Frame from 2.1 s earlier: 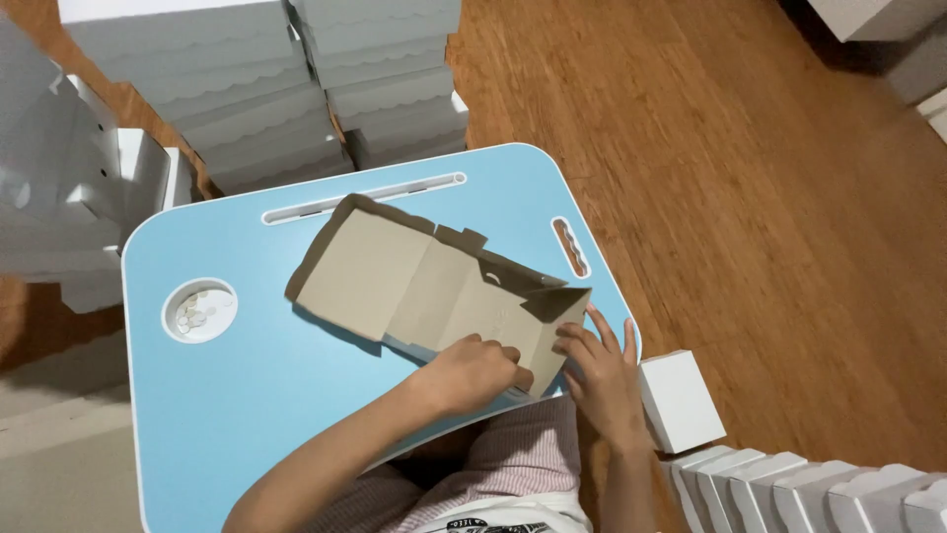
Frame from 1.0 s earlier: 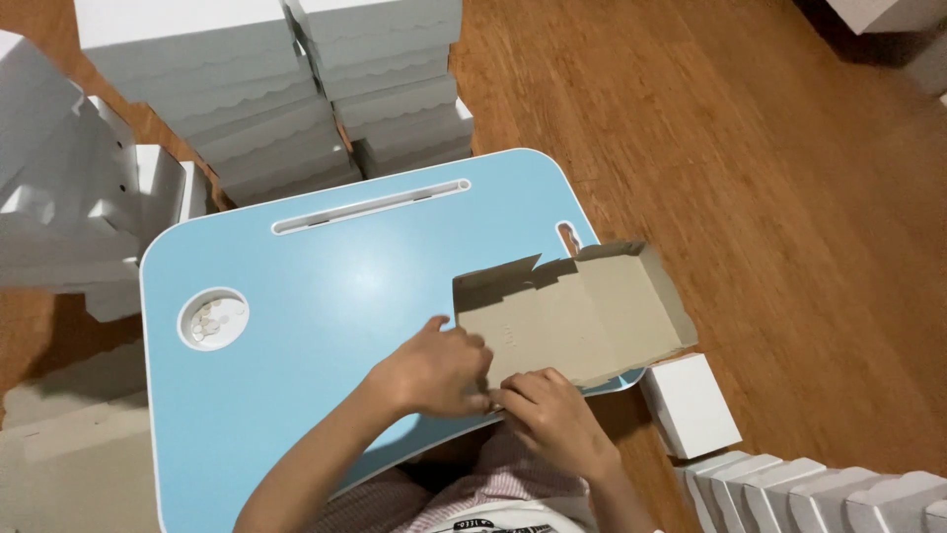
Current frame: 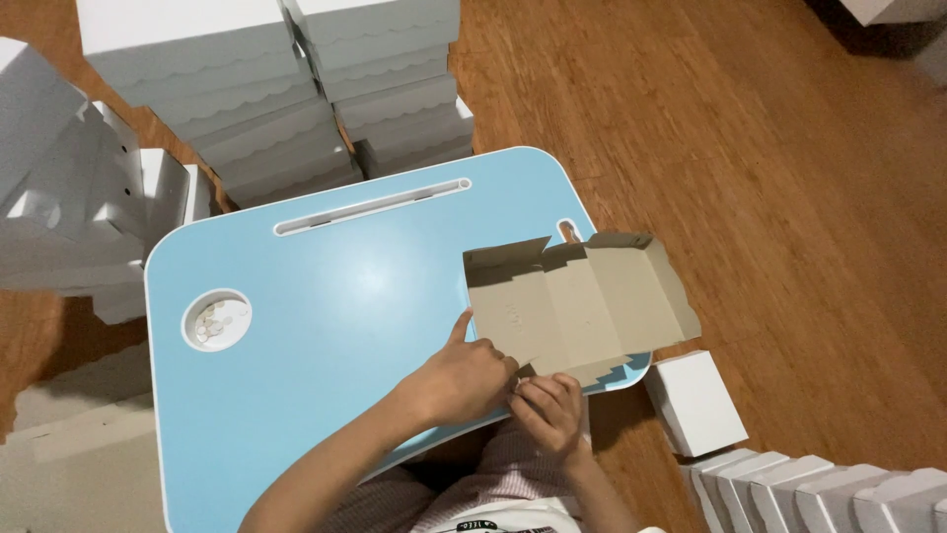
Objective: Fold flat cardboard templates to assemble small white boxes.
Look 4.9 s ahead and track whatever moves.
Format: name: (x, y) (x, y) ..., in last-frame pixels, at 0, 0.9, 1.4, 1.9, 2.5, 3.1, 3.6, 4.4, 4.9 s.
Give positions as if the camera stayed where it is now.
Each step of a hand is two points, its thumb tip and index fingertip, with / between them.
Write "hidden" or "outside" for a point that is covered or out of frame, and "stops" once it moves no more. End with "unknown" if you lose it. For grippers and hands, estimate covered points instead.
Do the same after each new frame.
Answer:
white cardboard box with brown interior: (574, 311) (575, 310) (580, 309) (576, 307) (572, 307) (569, 308) (563, 305) (541, 303) (542, 304)
left hand: (509, 385)/(488, 389) (494, 379)/(505, 377) (488, 382)/(503, 391) (480, 383)/(497, 392) (477, 382)/(495, 394) (493, 381)/(496, 391) (519, 385)/(508, 390) (545, 359)/(538, 351) (559, 390)/(549, 368)
right hand: (516, 396)/(512, 397) (549, 393)/(561, 341) (612, 372)/(611, 355) (610, 370)/(606, 363) (614, 355)/(628, 351) (583, 389)/(585, 368) (578, 386)/(566, 374) (556, 375)/(559, 368) (563, 377)/(565, 357)

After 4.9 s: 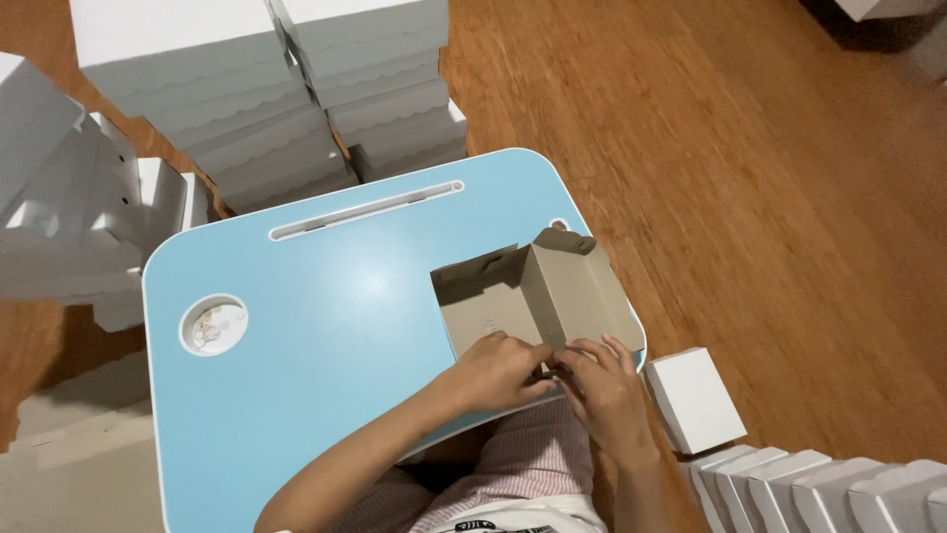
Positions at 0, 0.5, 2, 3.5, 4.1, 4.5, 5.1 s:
white cardboard box with brown interior: (536, 303) (523, 313) (469, 325) (492, 282) (479, 295) (475, 294) (481, 301)
left hand: (554, 388)/(544, 366) (542, 384)/(528, 362) (529, 402)/(544, 403) (460, 372)/(466, 361) (495, 352)/(503, 343) (489, 350)/(495, 351) (503, 359)/(513, 354)
right hand: (558, 375)/(559, 355) (570, 379)/(565, 363) (626, 360)/(638, 340) (544, 365)/(534, 324) (517, 355)/(515, 352) (513, 363)/(511, 369) (516, 367)/(518, 382)

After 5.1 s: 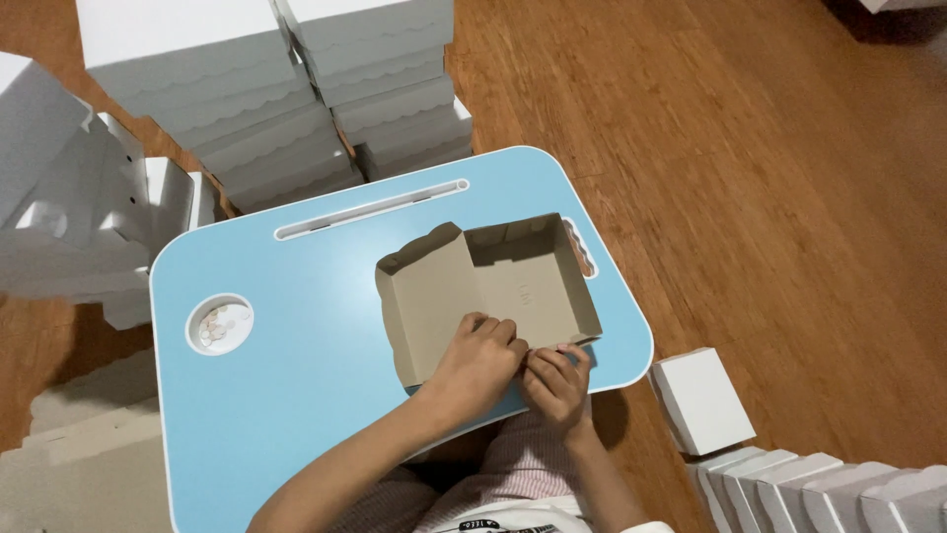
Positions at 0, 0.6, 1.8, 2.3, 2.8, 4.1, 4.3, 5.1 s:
white cardboard box with brown interior: (485, 299) (484, 298) (447, 321) (434, 330) (428, 294) (499, 298) (502, 301) (471, 278)
left hand: (508, 357)/(518, 352) (501, 353)/(512, 356) (531, 359)/(532, 343) (514, 375)/(521, 373) (488, 338)/(502, 338) (450, 382)/(479, 376) (437, 293)/(439, 280) (397, 211)/(391, 175)
right hand: (521, 365)/(523, 380) (541, 356)/(558, 345) (557, 353)/(556, 359) (550, 366)/(539, 363) (554, 341)/(555, 325) (626, 286)/(628, 265) (605, 242)/(602, 222) (539, 212)/(544, 172)

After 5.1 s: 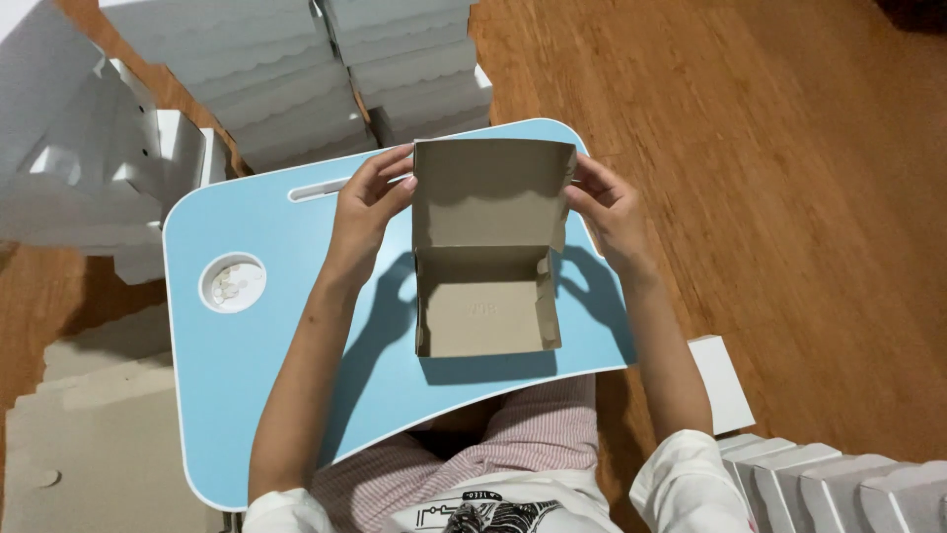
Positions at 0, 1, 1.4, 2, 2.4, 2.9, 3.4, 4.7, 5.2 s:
white cardboard box with brown interior: (488, 252) (510, 236) (510, 235) (516, 240) (519, 239) (636, 266) (763, 345) (745, 387) (710, 359)
left hand: (417, 179)/(412, 141) (417, 285)/(451, 259) (456, 286)/(485, 220) (469, 291)/(499, 235) (491, 311)/(496, 228) (589, 302)/(571, 229) (703, 331)/(722, 278) (723, 337)/(737, 315) (523, 303)/(545, 292)
right hand: (560, 188)/(567, 148) (578, 266)/(564, 252) (558, 279)/(553, 253) (595, 275)/(570, 253) (568, 307)/(570, 261) (666, 340)/(705, 320) (712, 409)/(791, 414) (678, 396)/(713, 375) (542, 350)/(540, 319)

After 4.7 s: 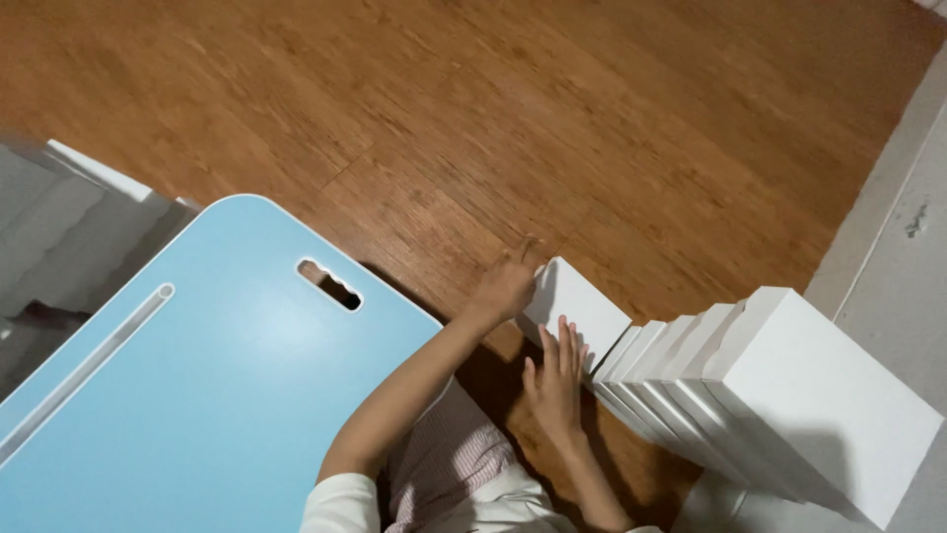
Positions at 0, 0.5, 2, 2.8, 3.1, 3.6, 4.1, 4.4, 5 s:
white cardboard box with brown interior: (577, 311) (550, 318) stops
left hand: (536, 279)/(539, 247) (302, 416)/(312, 394) outside outside outside outside outside outside outside
right hand: (528, 360)/(542, 324) (362, 433)/(339, 409) outside outside outside outside outside outside outside

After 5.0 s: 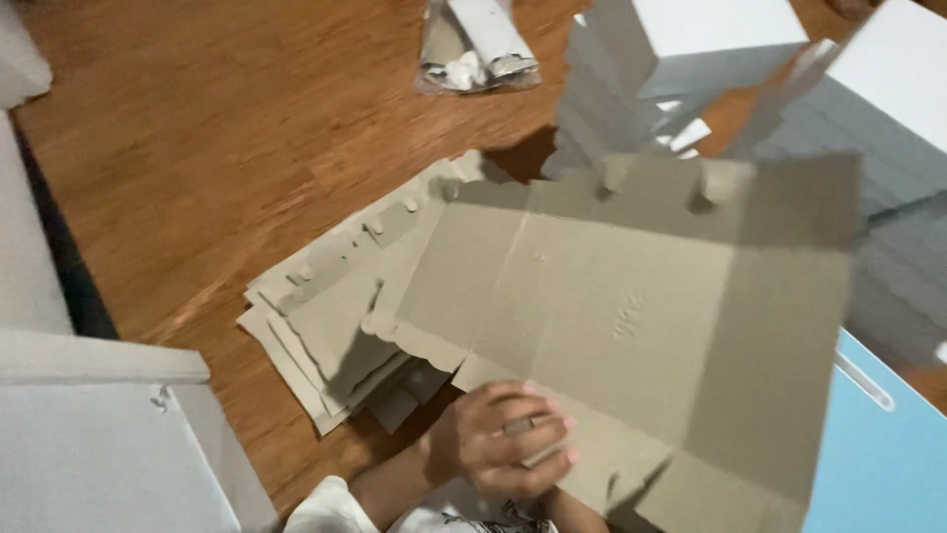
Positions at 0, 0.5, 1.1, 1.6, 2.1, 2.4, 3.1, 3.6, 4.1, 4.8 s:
flat cardboard box template: (621, 326) (793, 491) (756, 448) (751, 437) (777, 441) (782, 437) (776, 438) (759, 414) (750, 447) (764, 425)
left hand: (571, 450)/(570, 449) (718, 420)/(722, 423) outside/(694, 516) (605, 470)/(650, 467) (670, 447)/(677, 429) (686, 464)/(726, 447) (655, 495)/(710, 480) (663, 496)/(697, 400) (653, 467)/(676, 407) (671, 391)/(669, 345)
right hand: (497, 408)/(509, 387) outside outside outside outside outside/(796, 509) outside/(778, 517) (670, 478)/(709, 449) outside/(694, 510) (789, 434)/(798, 401)

